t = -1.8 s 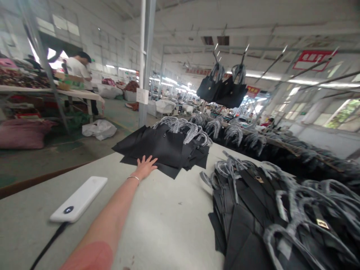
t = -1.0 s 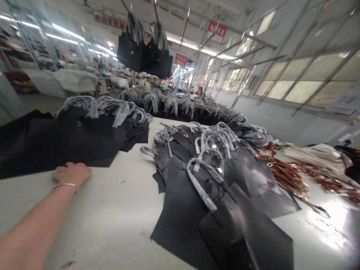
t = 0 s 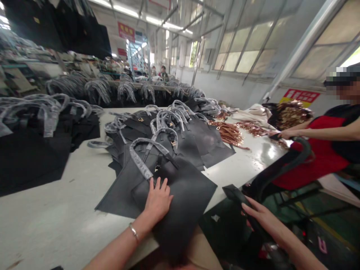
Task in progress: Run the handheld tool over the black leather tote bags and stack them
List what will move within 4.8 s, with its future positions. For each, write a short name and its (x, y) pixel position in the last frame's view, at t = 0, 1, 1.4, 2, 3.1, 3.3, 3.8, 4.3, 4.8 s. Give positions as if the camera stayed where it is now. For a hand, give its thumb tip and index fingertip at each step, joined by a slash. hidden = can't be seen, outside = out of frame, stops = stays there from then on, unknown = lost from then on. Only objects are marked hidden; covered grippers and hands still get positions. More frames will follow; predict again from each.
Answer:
black handheld tool with hose: (245, 208) (237, 204) (215, 183) (210, 174) (197, 197) (196, 193) (202, 197) (196, 198) (200, 186)
black leather tote bag with wrapped handle: (174, 202) (174, 207) (177, 219) (177, 209) (183, 223) (183, 222) (186, 223) (185, 220) (186, 218)
left hand: (176, 195)/(174, 186) (194, 208)/(195, 193) (193, 235)/(199, 214) (187, 219)/(191, 198) (181, 212)/(183, 208) (181, 214)/(183, 208) (173, 210)/(177, 203) (165, 200)/(162, 188) (166, 195)/(157, 183)
right hand: (240, 202)/(239, 196) (232, 199)/(229, 195) (210, 177)/(209, 178) (202, 168)/(203, 170) (191, 195)/(188, 191) (188, 190)/(186, 185) (195, 197)/(192, 186) (191, 200)/(187, 190) (196, 186)/(194, 175)

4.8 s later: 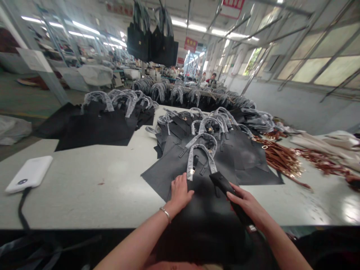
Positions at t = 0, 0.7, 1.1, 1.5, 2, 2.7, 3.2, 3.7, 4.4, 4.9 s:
black handheld tool with hose: (229, 195) (225, 194) (213, 198) (213, 193) (215, 201) (203, 201) (191, 196) (188, 192) (190, 187) (194, 187)
black leather tote bag with wrapped handle: (202, 221) (203, 218) (202, 219) (202, 217) (205, 222) (203, 220) (200, 219) (199, 216) (200, 211) (204, 214)
left hand: (191, 188)/(187, 175) (191, 173)/(188, 182) (195, 173)/(190, 183) (196, 175)/(193, 184) (196, 176)/(195, 183) (181, 193)/(179, 187) (179, 194)/(181, 186) stops
right hand: (225, 192)/(224, 182) (222, 194)/(221, 184) (212, 200)/(209, 189) (214, 196)/(212, 187) (216, 204)/(213, 193) (206, 208)/(204, 194) (188, 198)/(189, 186) (188, 195)/(189, 185) (191, 187)/(193, 181) (192, 191)/(193, 182)

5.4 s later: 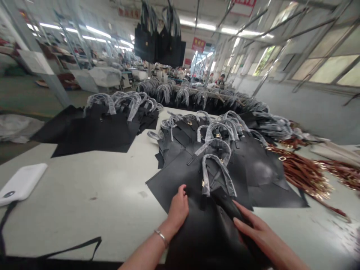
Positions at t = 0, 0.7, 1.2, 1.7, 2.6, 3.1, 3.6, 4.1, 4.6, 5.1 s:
black handheld tool with hose: (231, 209) (268, 220) (261, 214) (262, 199) (262, 218) (272, 230) (267, 225) (269, 228) (259, 218) (282, 223)
black leather tote bag with wrapped handle: (213, 234) (221, 221) (219, 221) (218, 217) (236, 229) (236, 224) (233, 223) (235, 228) (234, 229) (236, 219)
left hand: (184, 196)/(186, 187) (199, 184)/(190, 175) (198, 184)/(191, 175) (198, 182)/(192, 176) (223, 194)/(224, 196) (220, 194)/(225, 195) (228, 196)/(222, 187) (228, 197)/(225, 194) (228, 197)/(224, 194) (230, 188)/(226, 189)
right hand: (233, 216)/(229, 201) (272, 218)/(266, 219) (252, 205)/(249, 205) (256, 192)/(257, 193) (258, 208)/(254, 209) (266, 217)/(261, 218) (261, 213)/(254, 210) (264, 217)/(257, 214) (256, 213)/(250, 207) (284, 219)/(282, 223)

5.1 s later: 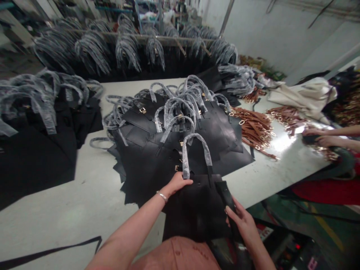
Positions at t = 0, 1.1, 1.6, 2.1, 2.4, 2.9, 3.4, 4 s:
black handheld tool with hose: (228, 202) (238, 219) (207, 224) (199, 221) (198, 223) (194, 226) (189, 203) (178, 187)
black leather tote bag with wrapped handle: (197, 208) (163, 203) stops
left hand: (192, 182)/(190, 180) (192, 207)/(187, 196) (183, 194)/(186, 187) (178, 195)/(180, 187) (177, 206)/(179, 195) (176, 216)/(182, 190) (179, 212)/(176, 192) (180, 212)/(177, 192)
right hand: (227, 206)/(230, 195) (238, 229)/(241, 212) (205, 231)/(203, 212) (197, 226)/(194, 209) (197, 232)/(194, 212) (194, 234)/(190, 214) (188, 208)/(189, 195) (174, 191)/(176, 179)

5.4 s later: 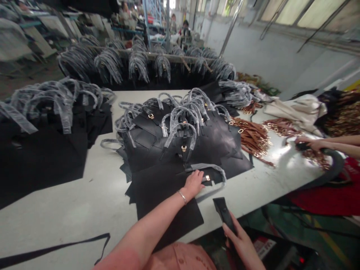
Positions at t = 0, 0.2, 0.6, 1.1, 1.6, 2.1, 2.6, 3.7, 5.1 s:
black handheld tool with hose: hidden (221, 216) (216, 210) (201, 206) (204, 215) (208, 215) (204, 221) (206, 205) (202, 200)
left hand: (202, 186)/(203, 176) (207, 181)/(211, 179) (195, 172)/(195, 175) (181, 196)/(182, 200) (187, 203)/(186, 201) (191, 213)/(189, 212) (187, 215)/(187, 211) (190, 214)/(194, 210) (195, 204)/(196, 212)

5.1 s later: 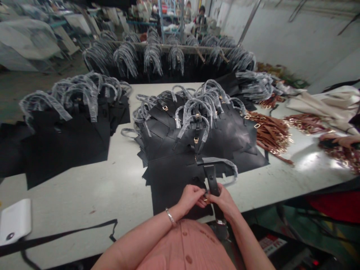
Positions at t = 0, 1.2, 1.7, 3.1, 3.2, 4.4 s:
black handheld tool with hose: (214, 187) (214, 189) (214, 187) (213, 187) (217, 186) (222, 195)
left hand: (207, 191)/(207, 197) (203, 194)/(204, 194) (201, 188)/(200, 192) (205, 196)/(204, 196) (203, 192)/(205, 193) (202, 188)/(207, 196)
right hand: (207, 195)/(211, 189) (207, 197)/(211, 190) (208, 197)/(211, 190) (207, 193)/(211, 182) (212, 195)/(217, 179) (219, 203)/(222, 189)

